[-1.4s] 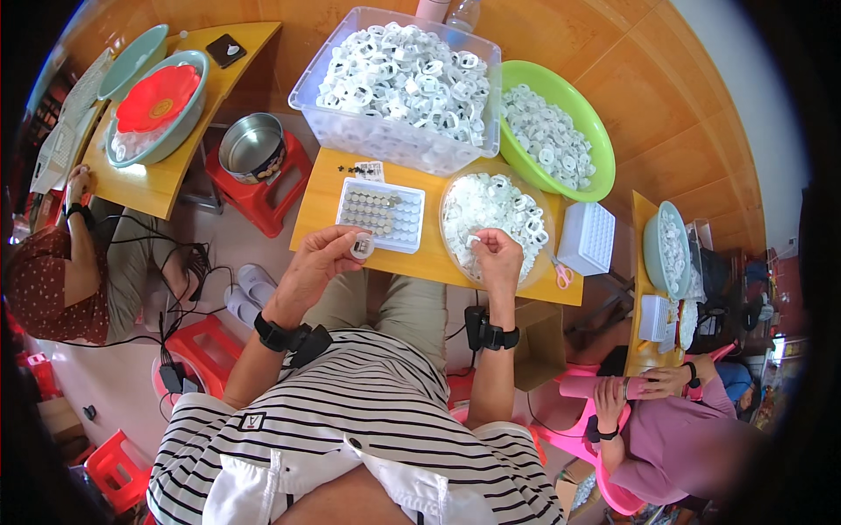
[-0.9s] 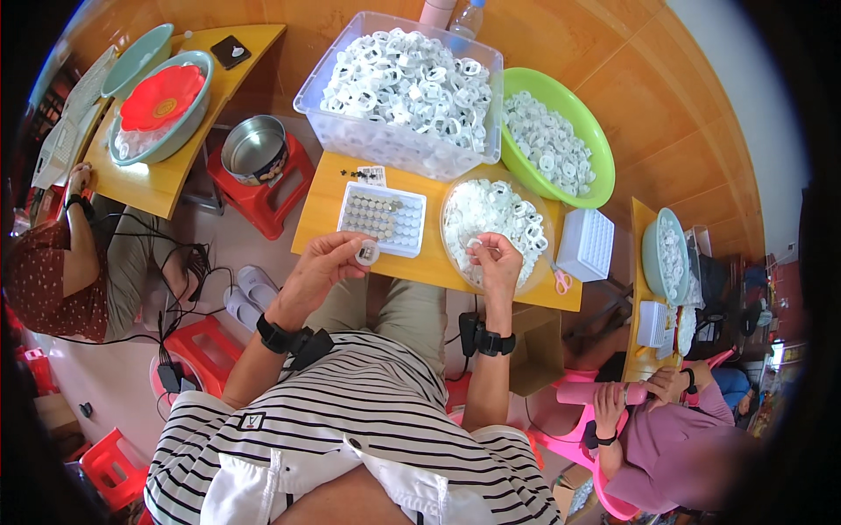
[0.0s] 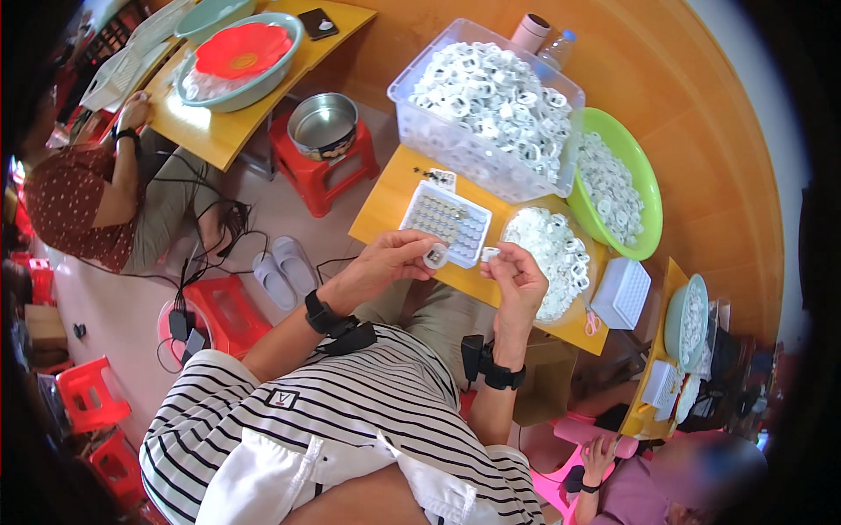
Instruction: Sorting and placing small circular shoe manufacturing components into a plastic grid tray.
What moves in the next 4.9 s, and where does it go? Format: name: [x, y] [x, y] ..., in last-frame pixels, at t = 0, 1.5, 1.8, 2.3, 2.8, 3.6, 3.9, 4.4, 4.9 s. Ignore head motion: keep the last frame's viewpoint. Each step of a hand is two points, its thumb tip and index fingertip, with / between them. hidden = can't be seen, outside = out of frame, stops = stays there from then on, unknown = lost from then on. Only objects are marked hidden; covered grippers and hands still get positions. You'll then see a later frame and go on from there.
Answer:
small white plastic cover: [489, 253] [436, 258] [439, 258] [444, 260] [441, 261] [446, 258] [444, 255] [445, 264] [445, 262]
left hand: [426, 240]/[441, 245] [425, 243]/[443, 250] [426, 243]/[443, 248] [437, 254]/[448, 250] [441, 256]/[447, 254] [438, 266]/[449, 244] [432, 265]/[450, 244] [423, 269]/[454, 253] [426, 263]/[451, 251]
right hand: [494, 260]/[499, 245] [444, 260]/[442, 250] [439, 262]/[438, 256] [441, 262]/[447, 249] [449, 264]/[451, 260] [455, 261]/[459, 256] [446, 263]/[455, 247] [445, 268]/[454, 255] [445, 265]/[451, 257]

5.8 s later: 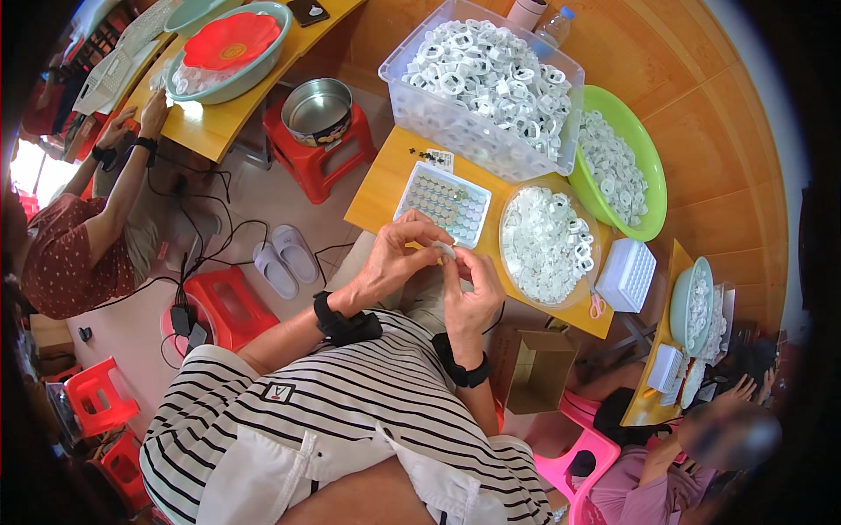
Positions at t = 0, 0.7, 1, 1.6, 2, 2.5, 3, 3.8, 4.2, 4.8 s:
white round plastic housing: [443, 251] [569, 217] hidden hidden hidden hidden hidden hidden hidden hidden
small white plastic cover: [443, 251] [569, 217] hidden hidden hidden hidden hidden hidden hidden hidden
left hand: [439, 255]/[448, 245] [421, 234]/[427, 216] [407, 222]/[415, 216] [407, 226]/[415, 223] [402, 227]/[410, 223] [400, 224]/[410, 223] [386, 225]/[394, 222] [380, 224]/[389, 222] [372, 226]/[380, 225] [360, 215]/[369, 215]
right hand: [451, 259]/[458, 249] [570, 227]/[574, 217] [595, 229]/[604, 212] [563, 240]/[560, 221] [561, 219]/[557, 200] [568, 243]/[566, 225] [556, 215]/[556, 202] [596, 244]/[590, 226] [568, 238]/[573, 220] [554, 257]/[561, 242]

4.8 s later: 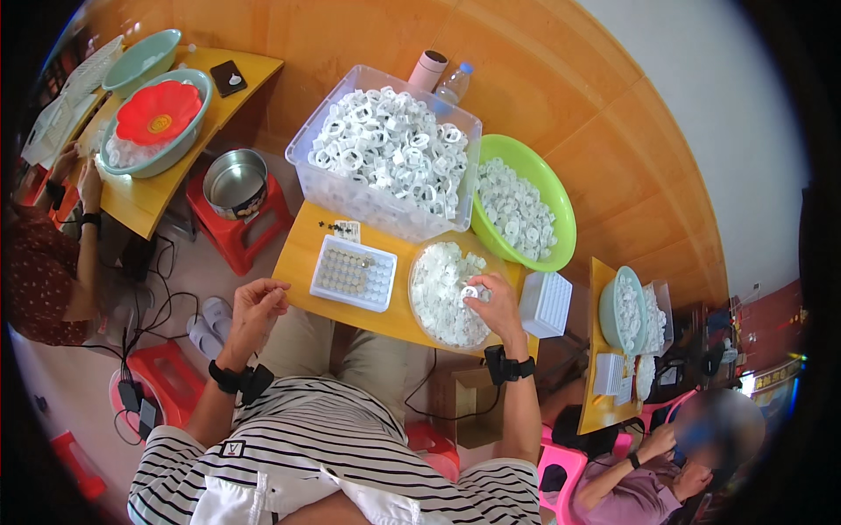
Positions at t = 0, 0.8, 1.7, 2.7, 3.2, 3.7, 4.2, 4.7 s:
white round plastic housing: hidden [474, 275] [410, 315] [367, 308] [334, 298] [334, 293] [343, 298] [345, 302]
silver button battery: hidden hidden hidden hidden hidden [363, 278] [346, 298] [345, 302]
left hand: [280, 288]/[288, 287] [271, 288]/[278, 285] [386, 309]/[396, 294] [352, 306]/[366, 296] [322, 293]/[338, 284] [319, 286]/[335, 280] [329, 291]/[345, 284] [335, 296]/[347, 290]
right hand: [468, 302]/[472, 286] [479, 278]/[476, 268] [425, 309]/[413, 299] [377, 312]/[373, 311] [375, 294]/[376, 292] [369, 278]/[377, 279] [354, 301]/[357, 296] [355, 304]/[355, 301]

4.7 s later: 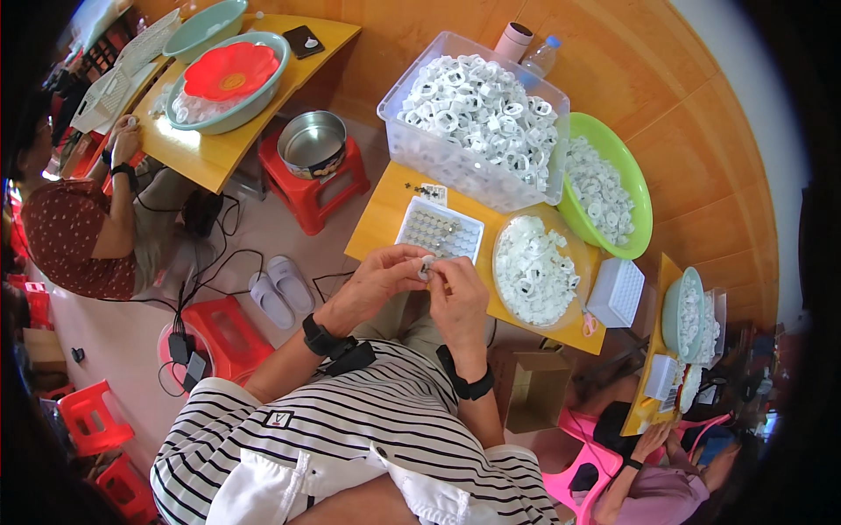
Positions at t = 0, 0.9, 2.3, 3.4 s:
silver button battery: hidden [444, 250] [425, 269] [436, 274]
right hand: [437, 271]/[438, 267] [450, 250]/[454, 246] [434, 274]/[436, 267] [442, 277]/[446, 274]

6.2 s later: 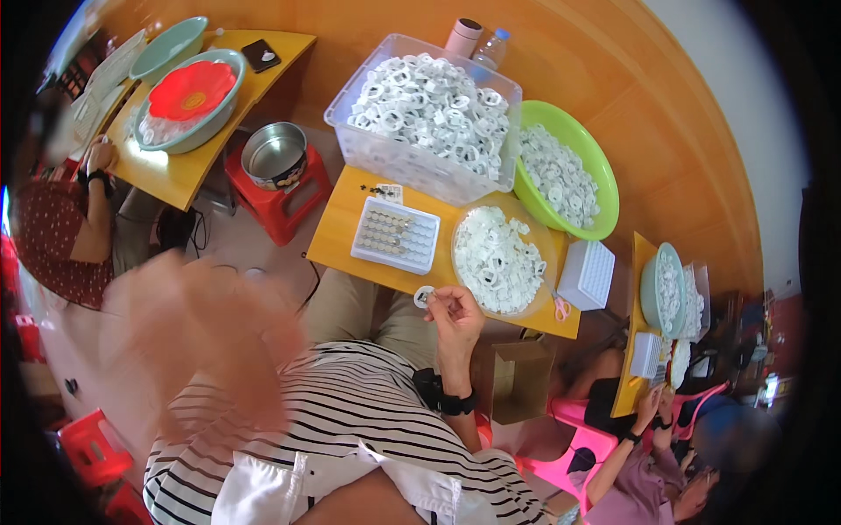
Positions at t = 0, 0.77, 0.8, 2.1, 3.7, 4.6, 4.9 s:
white round plastic housing: [424, 297] [397, 284] [396, 283] [385, 283] [380, 277] [396, 276] [396, 281]
small white plastic cover: hidden hidden hidden hidden [472, 258] [397, 279] [397, 282]
left hand: [196, 423]/[238, 426] [388, 277]/[404, 273] [386, 275]/[402, 271] [373, 276]/[390, 272] [369, 269]/[387, 263] [385, 267]/[402, 263] [388, 269]/[404, 267]
right hand: [429, 296]/[435, 291] [446, 277]/[454, 263] [454, 274]/[464, 257] [514, 276]/[515, 262] [475, 260]/[474, 249] [403, 281]/[405, 273] [404, 282]/[404, 275]

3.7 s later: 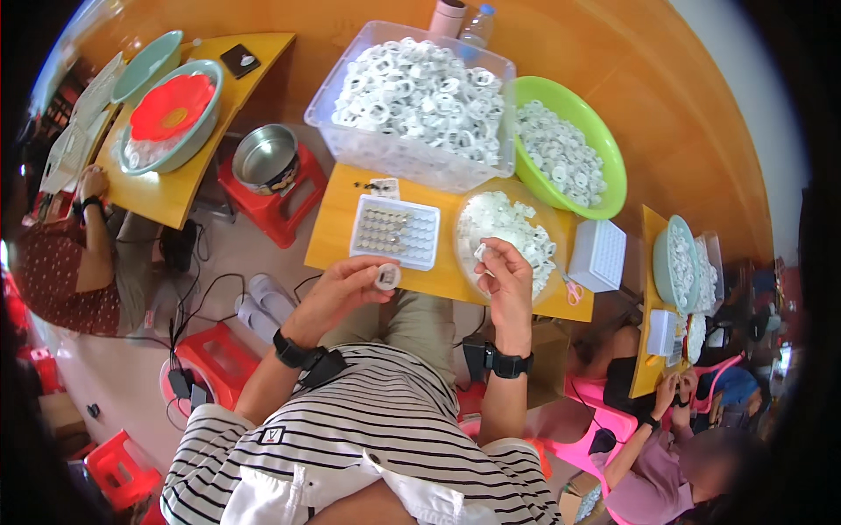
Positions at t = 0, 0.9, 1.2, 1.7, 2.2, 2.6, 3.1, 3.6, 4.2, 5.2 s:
white round plastic housing: [386, 277] [402, 276] [403, 280] [405, 278] [409, 279] [409, 280] [406, 284] [409, 274] stops
small white plastic cover: [481, 251] [403, 278] [404, 281] [405, 278] [409, 279] [409, 280] [406, 284] [409, 274] stops
left hand: [374, 269]/[393, 262] [391, 266]/[408, 261] [394, 269]/[411, 265] [400, 272]/[412, 266] [408, 274]/[415, 268] [410, 276]/[415, 270] [405, 279]/[411, 276] [404, 282]/[412, 262] [393, 284]/[416, 265] [400, 279]/[417, 265]
right hand: [484, 253]/[482, 241] [410, 280]/[411, 272] [411, 281]/[410, 274] [417, 278]/[418, 266] [418, 277]/[420, 273] [417, 278]/[418, 276] [412, 282]/[414, 281] [419, 275]/[422, 267] [412, 284]/[416, 268] [416, 280]/[422, 263]

